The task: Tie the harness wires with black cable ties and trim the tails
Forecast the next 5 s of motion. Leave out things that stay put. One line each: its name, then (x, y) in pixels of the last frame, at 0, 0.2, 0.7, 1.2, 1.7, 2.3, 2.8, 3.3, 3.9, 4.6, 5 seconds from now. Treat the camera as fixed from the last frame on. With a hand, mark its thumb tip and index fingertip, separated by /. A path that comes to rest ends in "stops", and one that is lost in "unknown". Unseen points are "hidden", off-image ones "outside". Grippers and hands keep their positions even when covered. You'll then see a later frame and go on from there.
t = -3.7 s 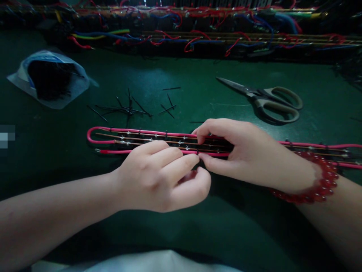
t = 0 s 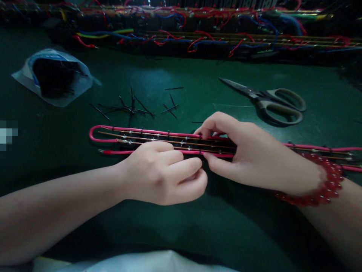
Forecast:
left hand: (194, 171)/(199, 172) (194, 172)/(200, 172) (199, 171)/(201, 169) (193, 182)/(201, 177) (183, 161)/(190, 149) (163, 158)/(169, 135) (159, 155)/(160, 141) (167, 153)/(168, 138) (184, 156)/(180, 136) (184, 158)/(171, 137) (170, 128)/(166, 128)
right hand: (206, 152)/(201, 142) (208, 151)/(203, 139) (206, 153)/(202, 142) (207, 153)/(202, 144) (207, 153)/(199, 144) (202, 148)/(194, 141) (202, 147)/(194, 141) (201, 151)/(194, 138) (199, 153)/(193, 139) (199, 154)/(192, 143) (198, 155)/(190, 142)

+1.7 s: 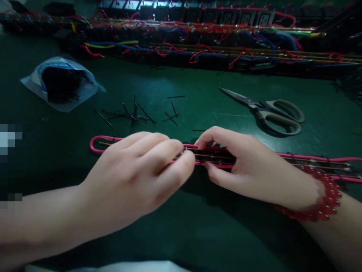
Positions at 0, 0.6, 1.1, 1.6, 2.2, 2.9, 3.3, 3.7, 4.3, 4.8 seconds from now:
black cable tie: hidden hidden hidden hidden hidden hidden hidden (149, 117) (148, 123) (149, 126)
left hand: (183, 170)/(190, 159) (163, 166)/(170, 143) (159, 163)/(161, 148) (167, 161)/(168, 146) (184, 164)/(181, 144) (184, 167)/(171, 144) (170, 136)/(167, 135) (145, 116)/(149, 114) (146, 118)/(147, 120) (149, 119)/(148, 119)
right hand: (206, 162)/(199, 153) (201, 157)/(194, 149) (202, 156)/(194, 149) (201, 160)/(194, 147) (199, 162)/(194, 148) (199, 163)/(192, 151) stops

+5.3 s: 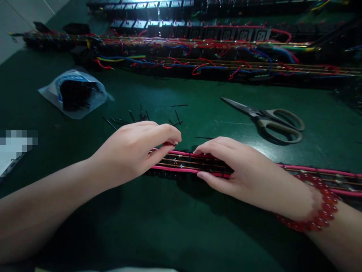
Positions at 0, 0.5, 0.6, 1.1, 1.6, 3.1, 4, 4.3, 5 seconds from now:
long black socket strip with red harness wire: (219, 167) (222, 171) (223, 171) (227, 170) (230, 170) stops
black cable tie: (174, 144) (190, 159) (193, 163) (198, 167) (206, 158) (206, 160) (210, 148) stops
left hand: (170, 145)/(176, 143) (184, 162)/(185, 157) (186, 167)/(187, 161) (192, 174)/(193, 171) (192, 179)/(194, 177) (193, 181)/(196, 179) (191, 173)/(184, 151) (191, 173)/(183, 154) (192, 170)/(186, 156)
right hand: (200, 172)/(193, 158) (200, 171)/(196, 162) (197, 174)/(193, 165) (202, 167)/(198, 170) (206, 154)/(210, 154) (207, 155)/(214, 156) (216, 137)/(224, 137) (216, 136)/(225, 137) (213, 137)/(220, 137)

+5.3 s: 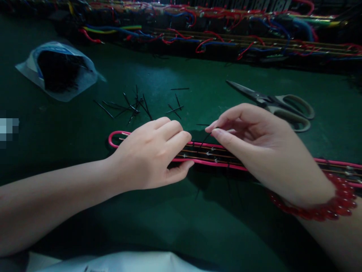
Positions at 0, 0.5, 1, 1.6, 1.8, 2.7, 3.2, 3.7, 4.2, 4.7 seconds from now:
long black socket strip with red harness wire: (234, 158) (233, 156) (232, 155) (233, 155) (233, 155) (235, 155) (234, 155) (235, 156) (240, 157) (246, 161)
black cable tie: (206, 138) (199, 145) (196, 150) (196, 150) (196, 150) (196, 152) (196, 153) (196, 153) (197, 150) (196, 145)
left hand: (190, 155)/(186, 144) (191, 155)/(184, 143) (189, 154)/(186, 143) (182, 158)/(186, 145) (186, 159)/(186, 144) (198, 161)/(185, 144) (196, 158)/(183, 144) (201, 161)/(182, 145) (199, 157)/(183, 144) (199, 152)/(186, 141)
right hand: (212, 129)/(212, 130) (201, 143)/(200, 142) (199, 150)/(198, 151) (199, 150)/(198, 150) (198, 150)/(198, 151) (202, 151)/(198, 151) (202, 152)/(200, 152) (204, 153)/(200, 153) (202, 148)/(201, 148) (197, 142)/(199, 141)

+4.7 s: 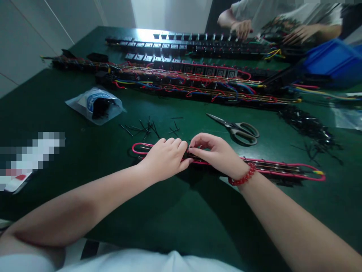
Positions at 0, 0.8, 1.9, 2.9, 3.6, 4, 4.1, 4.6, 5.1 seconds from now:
long black socket strip with red harness wire: (218, 162) (213, 160) (208, 159) (211, 161) (212, 160) (212, 161) (211, 160) (209, 158) (208, 158)
black cable tie: (188, 151) (189, 153) (187, 157) (189, 158) (189, 155) (190, 157) (189, 158) (189, 157) (188, 156)
right hand: (189, 149)/(190, 149) (194, 153)/(190, 153) (191, 157)/(187, 158) (192, 157)/(189, 159) (194, 155)/(192, 156) (193, 157)/(190, 157) (193, 158)/(190, 159) (191, 158)/(188, 159) (190, 157)/(187, 162)

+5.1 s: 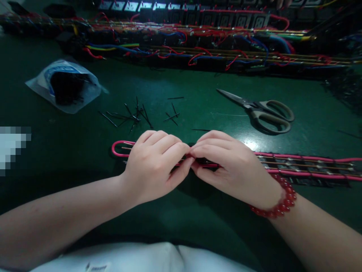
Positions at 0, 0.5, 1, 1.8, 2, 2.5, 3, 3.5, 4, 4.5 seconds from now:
black cable tie: (190, 155) (191, 154) (192, 157) (192, 158) (192, 158) (194, 154) (193, 153) (193, 160) (193, 167) (193, 166)
left hand: (188, 156)/(185, 156) (186, 156)/(183, 160) (192, 159)/(187, 159) (190, 158)/(186, 160) (190, 159)/(185, 162) (187, 160)/(184, 162) (186, 159)/(185, 161) (186, 164)/(188, 168) (188, 185)/(195, 187) (188, 184)/(198, 184)
right hand: (193, 157)/(188, 164) (193, 157)/(190, 164) (195, 157)/(192, 161) (197, 156)/(195, 163) (197, 156)/(195, 163) (199, 152)/(198, 158) (198, 151)/(196, 153) (203, 158)/(189, 145) (197, 163)/(188, 148) (194, 163)/(188, 150)

